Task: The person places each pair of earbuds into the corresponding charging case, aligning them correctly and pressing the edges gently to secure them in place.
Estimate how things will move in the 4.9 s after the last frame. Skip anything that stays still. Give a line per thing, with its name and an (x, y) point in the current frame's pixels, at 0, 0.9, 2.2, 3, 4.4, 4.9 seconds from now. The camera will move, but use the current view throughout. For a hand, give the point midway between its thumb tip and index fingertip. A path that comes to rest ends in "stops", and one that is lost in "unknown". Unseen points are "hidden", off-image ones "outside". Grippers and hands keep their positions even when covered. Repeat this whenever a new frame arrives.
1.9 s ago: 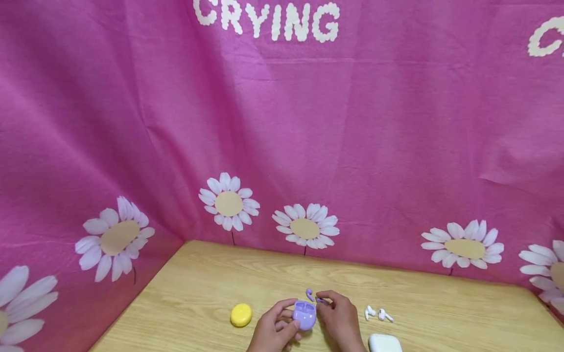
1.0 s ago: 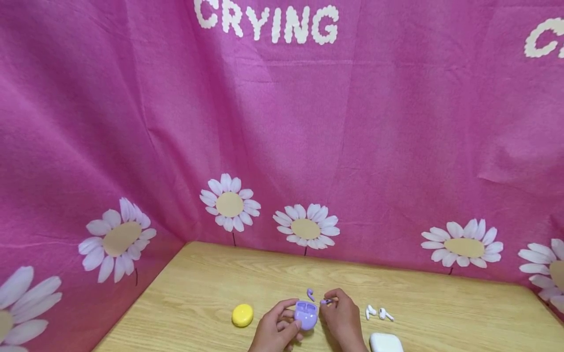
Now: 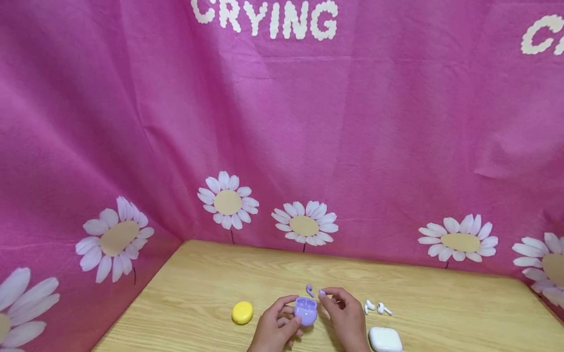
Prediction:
purple earbud: (323, 293) (320, 294) (310, 302) stops
right hand: (323, 287) (322, 285) (314, 296) stops

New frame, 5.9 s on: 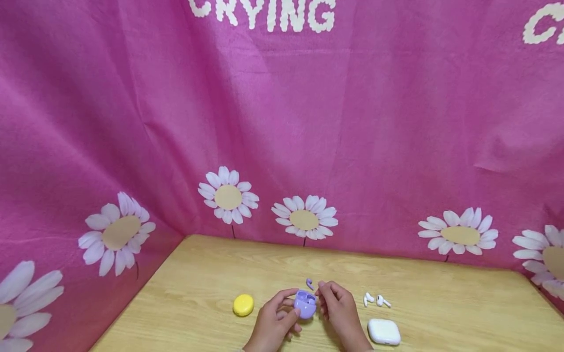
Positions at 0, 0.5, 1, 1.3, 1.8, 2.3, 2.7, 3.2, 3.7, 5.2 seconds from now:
right hand: (319, 284) (318, 274) (314, 275) (310, 274) (311, 279) (312, 280) (311, 283) (315, 290) (317, 290) (317, 278)

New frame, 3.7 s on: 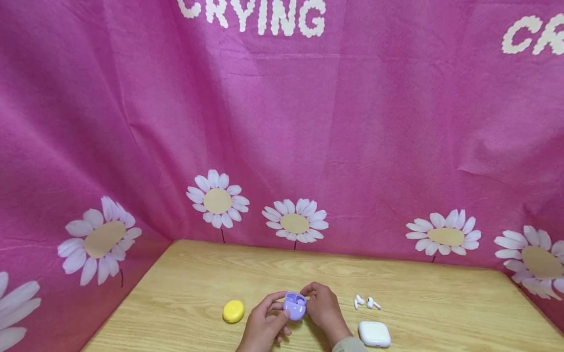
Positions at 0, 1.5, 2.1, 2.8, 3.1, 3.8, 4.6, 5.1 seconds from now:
purple earbud: hidden (305, 291) (304, 288) (303, 288) (301, 290) (297, 296) stops
right hand: (308, 294) (308, 281) (308, 282) (307, 281) (304, 281) (302, 288) stops

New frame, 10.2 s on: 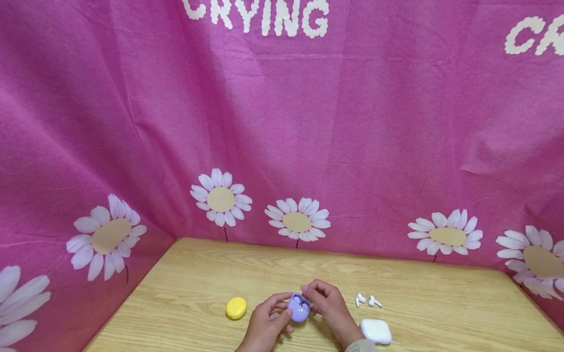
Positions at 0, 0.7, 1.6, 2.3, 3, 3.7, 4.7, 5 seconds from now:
right hand: (306, 285) (312, 283) (304, 292) (303, 292) (303, 292) (304, 292) (308, 304) (308, 305)

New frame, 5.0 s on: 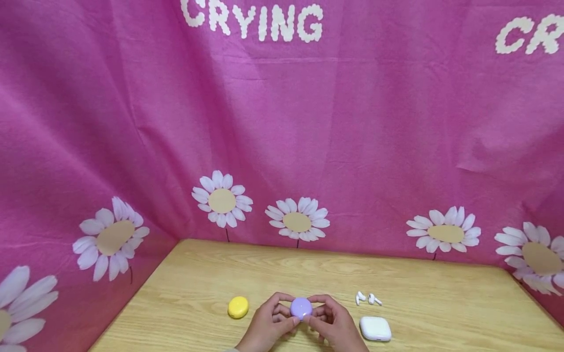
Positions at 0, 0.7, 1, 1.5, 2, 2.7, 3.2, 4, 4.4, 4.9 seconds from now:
left hand: (301, 302) (300, 307) (300, 308) (298, 306) (298, 301) (311, 299) (358, 309) (363, 312) stops
right hand: (309, 303) (307, 308) (307, 309) (306, 307) (308, 305) (315, 294) (347, 297) (387, 309) (384, 313) (382, 316)

